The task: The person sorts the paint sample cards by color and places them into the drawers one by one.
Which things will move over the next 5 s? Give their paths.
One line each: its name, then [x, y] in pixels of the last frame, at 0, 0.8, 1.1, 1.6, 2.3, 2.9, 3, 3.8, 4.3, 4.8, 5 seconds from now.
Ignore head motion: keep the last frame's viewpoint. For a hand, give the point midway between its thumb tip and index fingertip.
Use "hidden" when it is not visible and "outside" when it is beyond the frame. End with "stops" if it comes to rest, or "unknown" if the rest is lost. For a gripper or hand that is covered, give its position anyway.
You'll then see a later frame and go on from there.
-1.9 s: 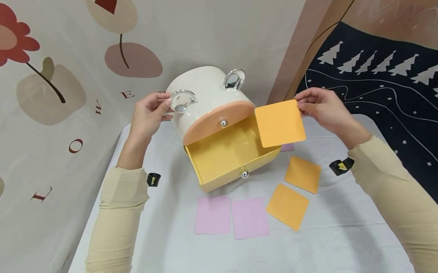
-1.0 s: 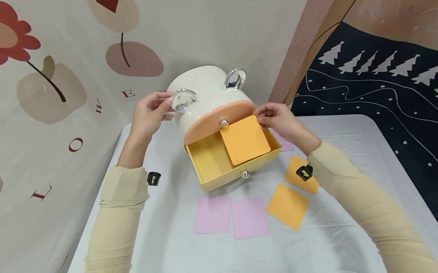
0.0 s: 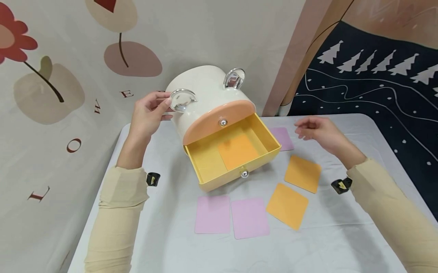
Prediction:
orange paint card: [302, 174] [302, 174] [303, 174] [303, 175] [311, 161] [302, 133] [294, 131] [243, 138] [239, 150] stops
right hand: [291, 128] [313, 172] [313, 172] [315, 171] [325, 152] [315, 117] [307, 113] [252, 117] [255, 120] [282, 131] [288, 144]

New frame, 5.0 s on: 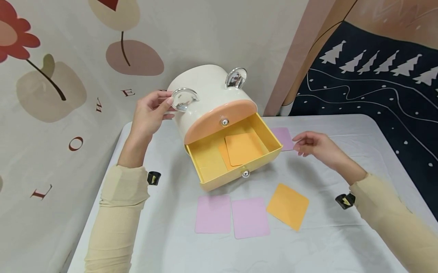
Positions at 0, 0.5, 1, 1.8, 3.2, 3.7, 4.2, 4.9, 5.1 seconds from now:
orange paint card: [288, 206] [288, 206] [287, 207] [284, 205] [277, 139] [248, 139] [243, 148] stops
right hand: [290, 144] [292, 180] [281, 198] [275, 202] [269, 136] [239, 135] [242, 137] [273, 160] [272, 170]

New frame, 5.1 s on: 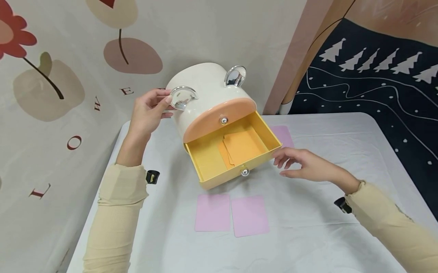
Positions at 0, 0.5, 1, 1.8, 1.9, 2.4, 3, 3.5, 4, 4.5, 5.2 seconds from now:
yellow drawer: [233, 153] [233, 153] [233, 153] [225, 141] [224, 139] [222, 136] stops
green drawer: hidden hidden hidden hidden [221, 151] [221, 151] [219, 150] [225, 149] [232, 158] stops
right hand: [271, 168] [252, 179] [248, 178] [233, 151] [231, 146] [226, 140] [220, 155] [226, 160] [241, 183] [248, 183] [282, 141]

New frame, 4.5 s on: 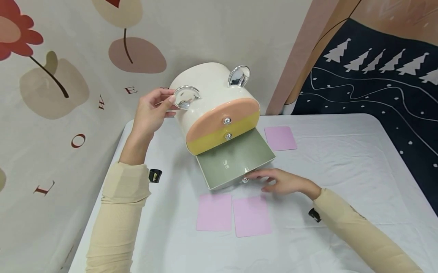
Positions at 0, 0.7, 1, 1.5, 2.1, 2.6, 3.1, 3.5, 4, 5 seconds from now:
pink paint card: [280, 138] [280, 138] [280, 138] [280, 138] [281, 141] [288, 148] [288, 136] [261, 145] [242, 155] [232, 162]
right hand: [251, 184] [285, 142] [282, 141] [280, 139] [281, 141] [288, 148] [290, 137] [263, 143] [243, 152] [253, 161]

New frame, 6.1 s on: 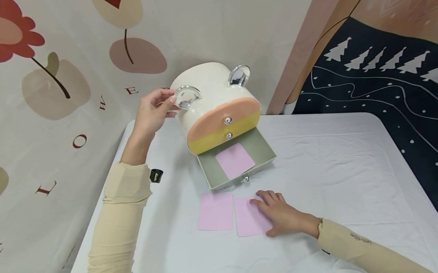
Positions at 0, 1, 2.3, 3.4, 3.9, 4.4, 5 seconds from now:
pink paint card: [253, 216] [256, 208] [234, 158] stops
right hand: [253, 218] [260, 208] [239, 152] [226, 215] [218, 217] [218, 216] [225, 215]

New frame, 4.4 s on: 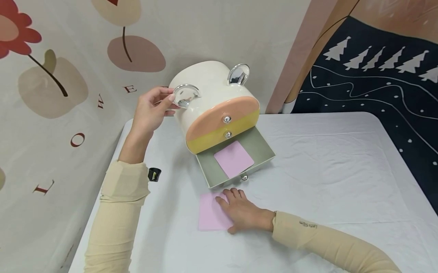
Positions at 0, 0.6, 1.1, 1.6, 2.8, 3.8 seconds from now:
pink paint card: [216, 212] [221, 214] [236, 173] [239, 157] [232, 155] [232, 155]
right hand: [217, 215] [224, 215] [241, 173] [242, 155] [255, 177] [242, 168]

